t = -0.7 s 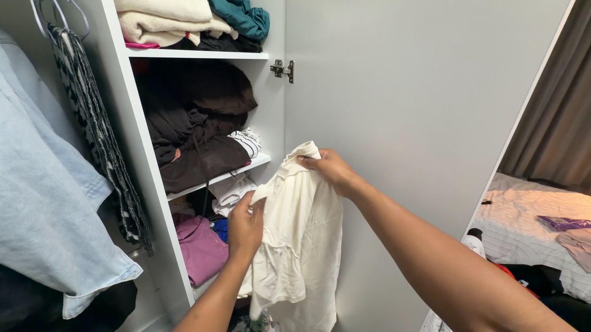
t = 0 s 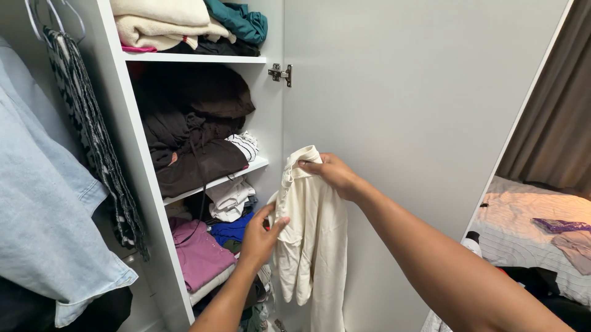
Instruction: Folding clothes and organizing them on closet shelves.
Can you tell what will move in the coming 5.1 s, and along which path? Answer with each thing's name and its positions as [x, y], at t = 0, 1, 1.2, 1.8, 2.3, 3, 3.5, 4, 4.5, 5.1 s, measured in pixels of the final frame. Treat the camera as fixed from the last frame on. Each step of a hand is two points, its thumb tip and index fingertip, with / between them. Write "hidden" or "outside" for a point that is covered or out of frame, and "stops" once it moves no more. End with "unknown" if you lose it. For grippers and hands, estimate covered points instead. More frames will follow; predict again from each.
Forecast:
cream T-shirt: [309, 231] [282, 210] [272, 228] [254, 229] [266, 246] [259, 261] [262, 263] [266, 248] [282, 260] [259, 251]
left hand: [287, 219]/[279, 208] [272, 110]/[273, 122] [278, 130]/[269, 136] [220, 169]/[236, 205] [229, 198]/[230, 200] [226, 224]/[203, 212] [226, 227]/[220, 227] [264, 211]/[266, 208] [264, 216]/[259, 203] [245, 207]/[237, 204]
right hand: [301, 165]/[296, 168] [327, 140]/[299, 136] [316, 160]/[294, 154] [273, 192]/[267, 180] [296, 202]/[282, 207] [293, 215]/[295, 211] [295, 208]/[302, 211] [273, 222]/[269, 217] [275, 231]/[278, 227] [290, 270]/[304, 274]

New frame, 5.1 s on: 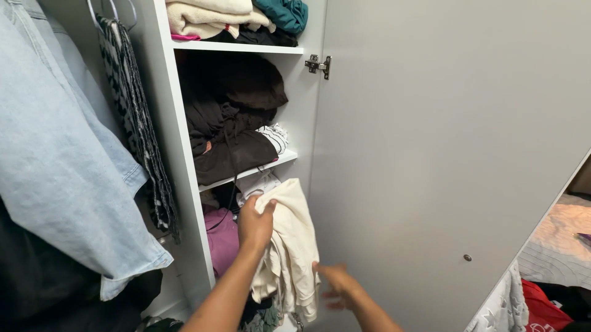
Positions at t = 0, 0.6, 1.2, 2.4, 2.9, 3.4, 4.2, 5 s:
cream T-shirt: [288, 247] [287, 246] [310, 234] [271, 214] [273, 213] [277, 221] [276, 222] [278, 212]
left hand: [277, 201]/[268, 197] [282, 210]/[274, 216] [286, 203]/[269, 192] [262, 217]/[243, 215] [275, 218]/[267, 207] [273, 217]/[266, 210] [275, 219]/[268, 209] [269, 208]/[268, 206]
right hand: [315, 269]/[328, 274] [328, 252]/[325, 259] [310, 277]/[298, 285] [282, 210]/[290, 204] [277, 216]/[277, 205] [274, 213]/[275, 209] [274, 214]/[275, 209] [274, 204]/[271, 203]

